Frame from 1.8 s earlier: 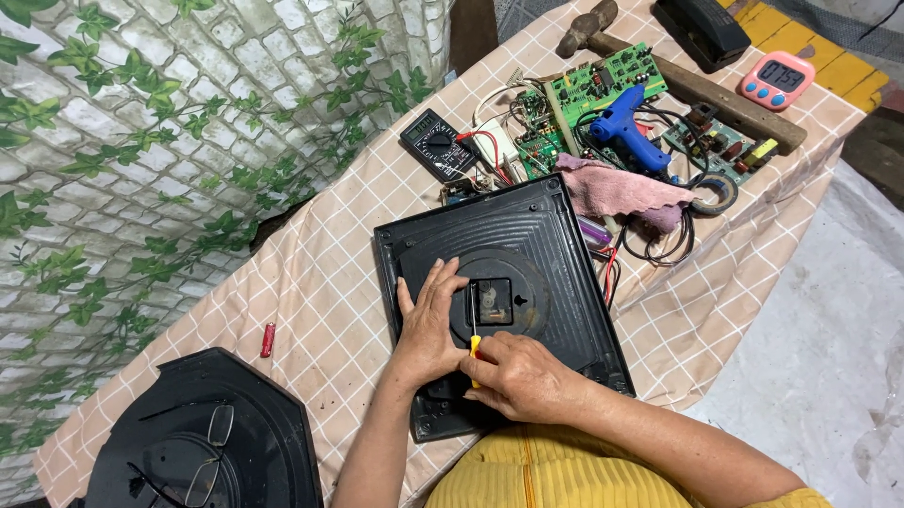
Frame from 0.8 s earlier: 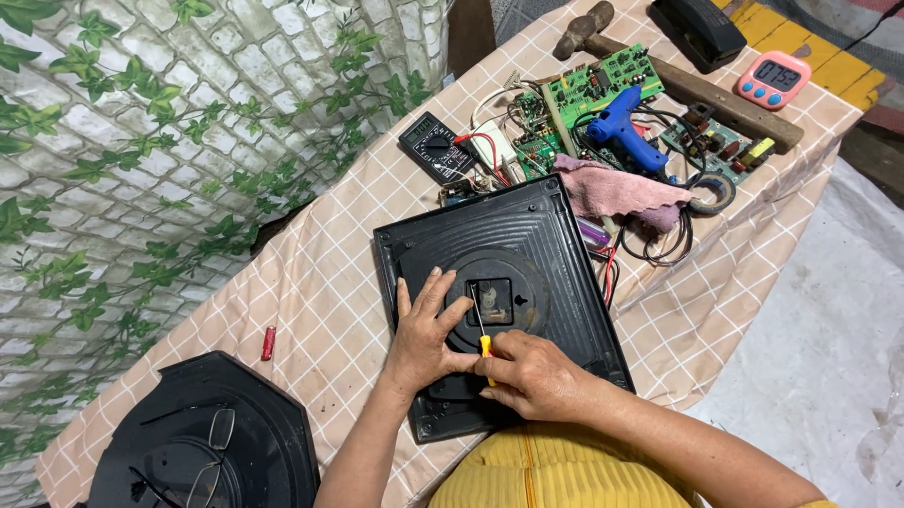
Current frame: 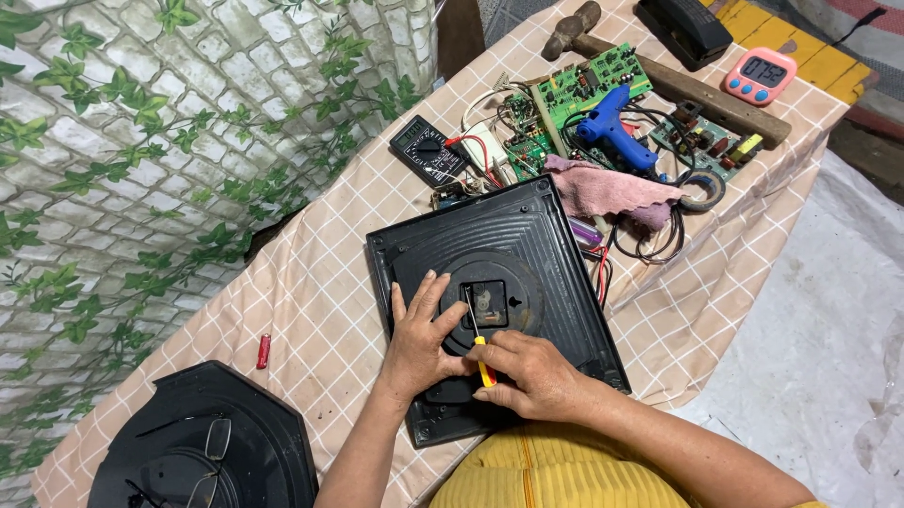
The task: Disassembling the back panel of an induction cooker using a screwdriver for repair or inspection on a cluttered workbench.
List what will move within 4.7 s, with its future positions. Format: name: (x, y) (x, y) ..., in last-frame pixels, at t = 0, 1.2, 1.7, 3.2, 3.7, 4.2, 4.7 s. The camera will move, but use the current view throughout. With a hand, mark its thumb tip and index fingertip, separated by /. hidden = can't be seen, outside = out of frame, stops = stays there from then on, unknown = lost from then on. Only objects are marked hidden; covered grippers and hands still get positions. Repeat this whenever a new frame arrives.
left hand: (486, 368)/(465, 307) (486, 368)/(466, 309) (478, 364)/(466, 310) (479, 343)/(478, 362) (484, 344)/(471, 362) (483, 346)/(480, 368) (482, 346)/(480, 367)
right hand: (475, 394)/(471, 359) (476, 397)/(470, 370) (472, 395)/(478, 349) (482, 369)/(476, 395) (477, 380)/(486, 376) (478, 373)/(480, 381) (479, 375)/(487, 378)

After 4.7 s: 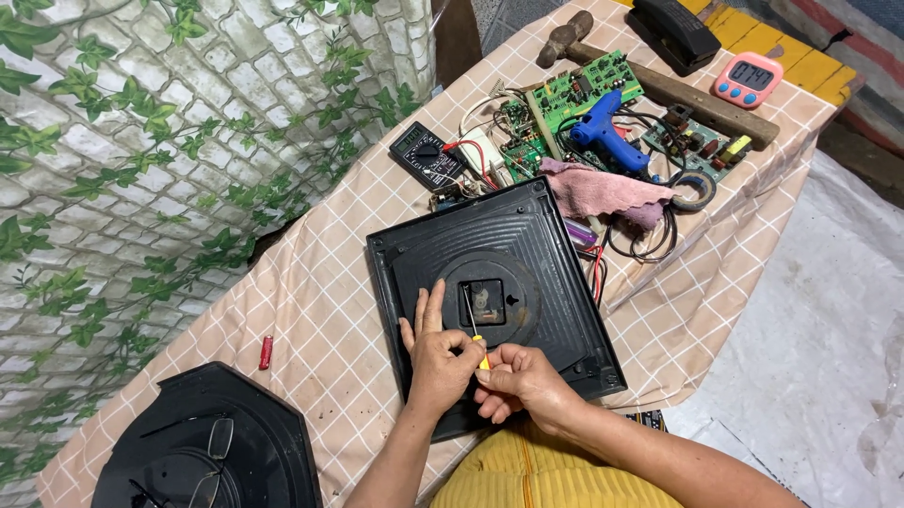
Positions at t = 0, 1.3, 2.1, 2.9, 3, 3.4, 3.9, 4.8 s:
square black plastic panel: (490, 305) (491, 305) (491, 305) (488, 306) (488, 306) (487, 306) (482, 318) (469, 273)
yellow and red screwdriver: (477, 341) (475, 342) (473, 343) (503, 328) (547, 303) (592, 312) (598, 304) (490, 165)
left hand: (479, 343)/(478, 364) (480, 350)/(474, 371) (482, 354)/(465, 370) (440, 322)/(439, 334) (403, 309)/(387, 300) (382, 287)/(359, 275) (365, 296)/(360, 287) (425, 366)/(429, 377)
right hand: (477, 372)/(485, 375) (472, 370)/(481, 380) (466, 383)/(488, 385) (504, 363)/(505, 358) (553, 335)/(549, 319) (603, 342)/(605, 340) (602, 337)/(601, 337) (504, 185)/(510, 175)

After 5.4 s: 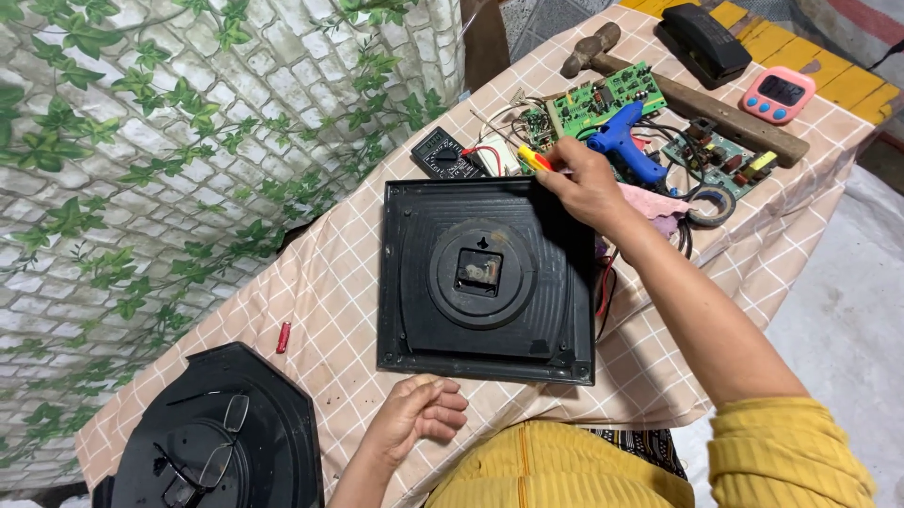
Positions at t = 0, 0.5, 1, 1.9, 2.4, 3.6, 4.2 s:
yellow and red screwdriver: (525, 152) (523, 294) (519, 303) (521, 298) (518, 298) (519, 291) (520, 288)
left hand: (442, 379)/(458, 388) (475, 320)/(443, 257) (489, 318)/(455, 257) (490, 316)/(457, 256) (490, 314)/(459, 257) (503, 304)/(488, 273) (523, 302)/(514, 287)
right hand: (540, 173)/(551, 169) (545, 311)/(543, 297) (538, 317)/(539, 306) (540, 308)/(540, 299) (535, 311)/(534, 302) (537, 301)/(536, 288) (536, 298)/(537, 286)

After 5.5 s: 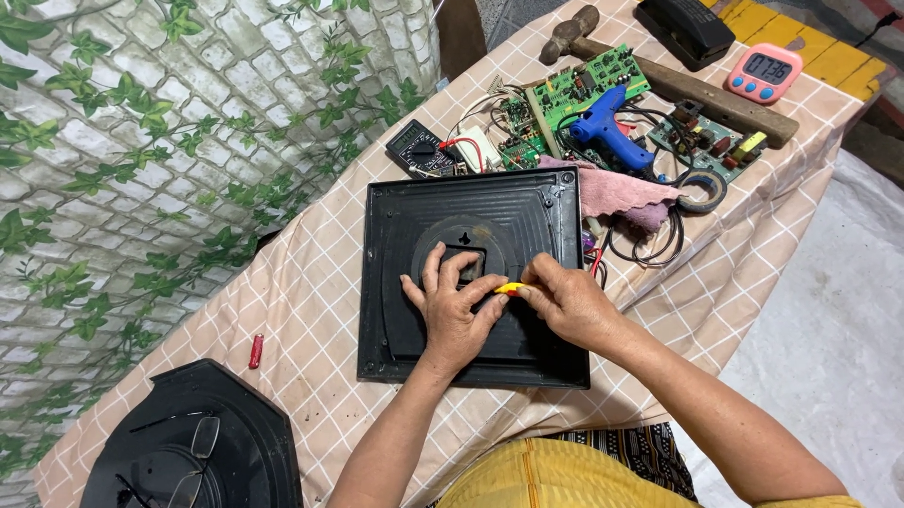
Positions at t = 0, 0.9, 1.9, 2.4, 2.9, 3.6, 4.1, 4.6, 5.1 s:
left hand: (506, 295)/(503, 283) (506, 296)/(503, 283) (505, 294)/(501, 282) (504, 292)/(500, 280) (504, 293)/(500, 281) (493, 307)/(437, 252) (494, 307)/(438, 252) (494, 307)/(440, 253) (512, 302)/(498, 280)

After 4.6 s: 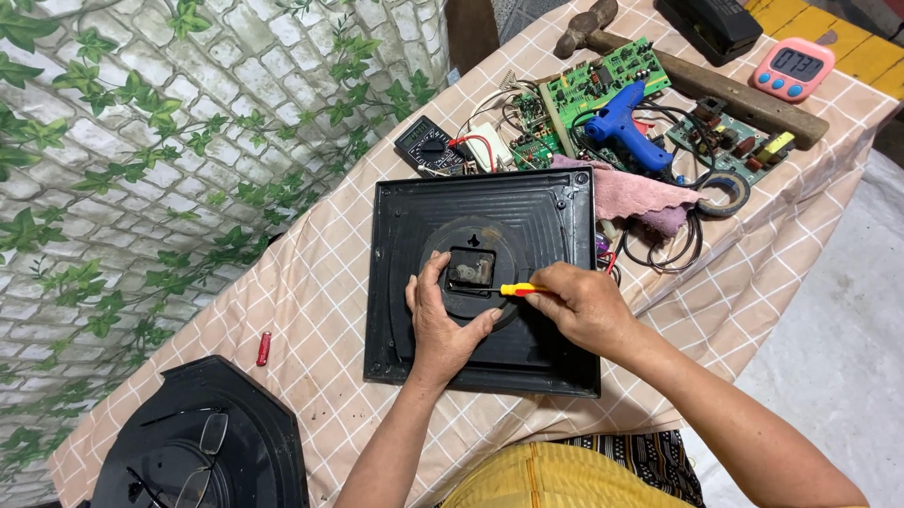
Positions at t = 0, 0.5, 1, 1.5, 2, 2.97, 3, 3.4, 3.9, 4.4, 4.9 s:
left hand: (502, 313)/(448, 257) (520, 308)/(506, 286) (521, 303)/(515, 286) (518, 301)/(515, 288) (521, 299)/(515, 285) (513, 297)/(513, 283) stops
right hand: (527, 295)/(531, 288) (529, 303)/(529, 298) (529, 299)/(534, 292) (542, 308)/(538, 293) (536, 299)/(544, 294) (537, 297)/(538, 287) (537, 297)/(538, 288) (535, 294)/(544, 288) (533, 287)/(543, 285) (535, 297)/(538, 286) (532, 296)/(534, 284)

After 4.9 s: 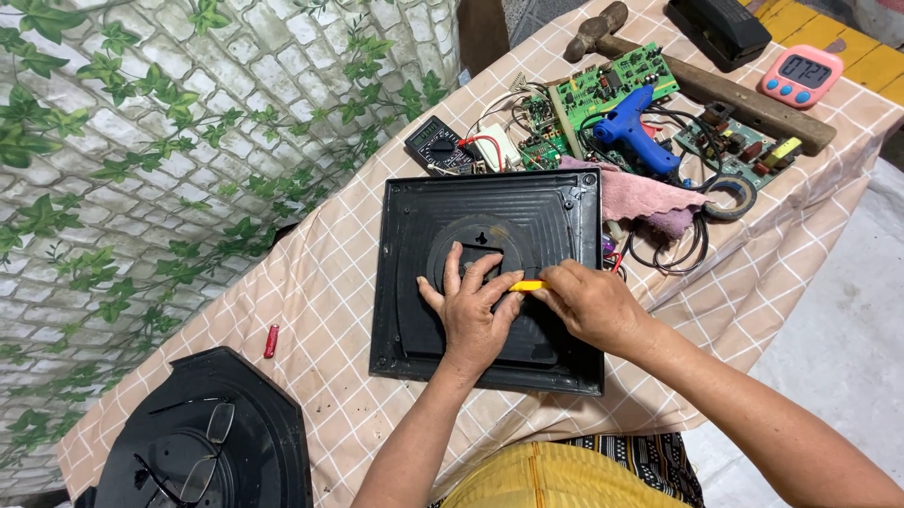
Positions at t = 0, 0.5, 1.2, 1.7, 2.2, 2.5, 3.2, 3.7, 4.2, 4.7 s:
square black plastic panel: (486, 277) (486, 275) (487, 278) (484, 277) (483, 277) (482, 293) (347, 334) (382, 340) (389, 345) (416, 348)
yellow and red screwdriver: (517, 286) (517, 286) (517, 286) (615, 259) (594, 263) (599, 261) (593, 226) (566, 206) (564, 205) (561, 201)
left hand: (519, 293)/(519, 277) (520, 292)/(518, 277) (520, 294)/(519, 277) (376, 273)/(344, 250) (395, 270)/(392, 267) (374, 298)/(377, 276) (244, 412)/(252, 378) (279, 410)/(278, 378) (292, 411)/(298, 389) (327, 400)/(336, 380)
right hand: (538, 292)/(541, 280) (540, 292)/(542, 280) (535, 291)/(539, 280) (643, 266)/(626, 277) (619, 271)/(608, 281) (623, 270)/(613, 281) (602, 237)/(616, 246) (566, 224)/(591, 201) (543, 251)/(555, 237) (556, 239)/(554, 217)

